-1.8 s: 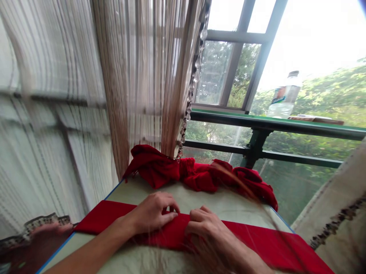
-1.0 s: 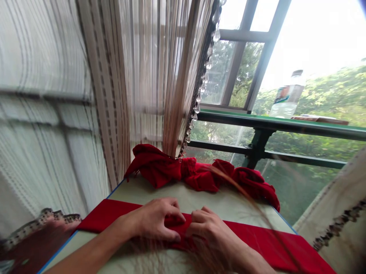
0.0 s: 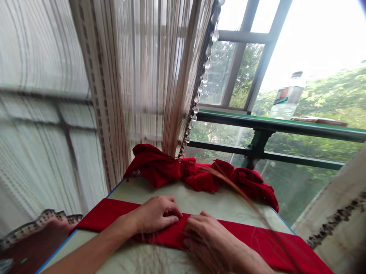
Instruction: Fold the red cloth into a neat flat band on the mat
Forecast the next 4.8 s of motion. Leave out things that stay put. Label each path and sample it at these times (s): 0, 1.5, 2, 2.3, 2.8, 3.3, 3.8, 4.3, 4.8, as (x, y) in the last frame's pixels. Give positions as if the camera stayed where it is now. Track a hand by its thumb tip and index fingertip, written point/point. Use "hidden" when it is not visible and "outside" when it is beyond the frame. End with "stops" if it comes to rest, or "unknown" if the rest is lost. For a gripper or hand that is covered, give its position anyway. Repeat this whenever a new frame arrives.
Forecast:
left hand: (177, 222)/(182, 221) (166, 242)/(166, 234) (170, 247)/(168, 232) (168, 249)/(169, 232) (169, 251)/(184, 218) (169, 248)/(181, 209) (175, 213)/(182, 214) (178, 213)/(180, 215) (180, 209)/(178, 211)
right hand: (188, 242)/(190, 243) (186, 245)/(191, 246) (175, 243)/(184, 241) (172, 246)/(183, 239) (173, 248)/(183, 239) (175, 248)/(185, 240) (176, 248)/(184, 239) (177, 247)/(184, 239) (178, 245)/(185, 241)

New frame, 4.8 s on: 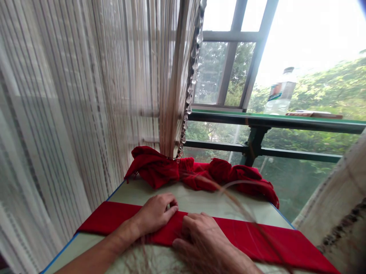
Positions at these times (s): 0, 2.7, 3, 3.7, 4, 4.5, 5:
left hand: (178, 208)/(176, 211) (157, 186)/(153, 190) (149, 175)/(150, 180) (139, 169)/(142, 175) (137, 168)/(140, 176) (139, 169)/(139, 179) (140, 168)/(135, 180)

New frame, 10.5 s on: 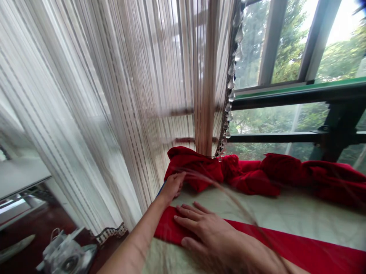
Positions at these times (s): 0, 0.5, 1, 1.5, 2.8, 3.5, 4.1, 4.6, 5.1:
right hand: (181, 247)/(170, 220) (182, 246)/(170, 220) (181, 247)/(170, 220) (182, 245)/(170, 220) (181, 246)/(170, 220) (182, 245)/(170, 221) (182, 245)/(170, 221) (196, 251)/(177, 223) (255, 257)/(230, 223)

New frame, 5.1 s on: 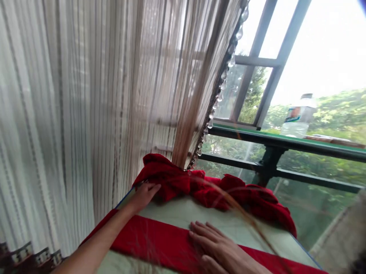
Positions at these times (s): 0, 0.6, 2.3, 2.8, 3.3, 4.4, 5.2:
left hand: (162, 185)/(155, 195) outside/(226, 251) unknown
right hand: (200, 264)/(187, 234) (225, 222)/(212, 209) (206, 263)/(200, 220) (206, 269)/(201, 221) (208, 268)/(201, 222) (209, 264)/(201, 222) (208, 264)/(200, 221)

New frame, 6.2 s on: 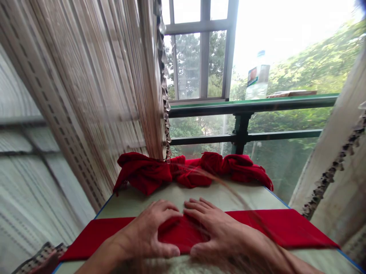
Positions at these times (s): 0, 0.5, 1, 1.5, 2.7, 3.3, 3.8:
left hand: (176, 262)/(182, 222) (171, 256)/(173, 234) (173, 243)/(174, 235) (173, 242)/(174, 236) (181, 249)/(185, 212) (183, 257)/(186, 211) (179, 258)/(183, 211)
right hand: (191, 267)/(181, 211) (194, 270)/(181, 211) (189, 260)/(179, 211) (188, 247)/(178, 214) (188, 251)/(179, 210) (190, 254)/(180, 212) (190, 261)/(179, 213)

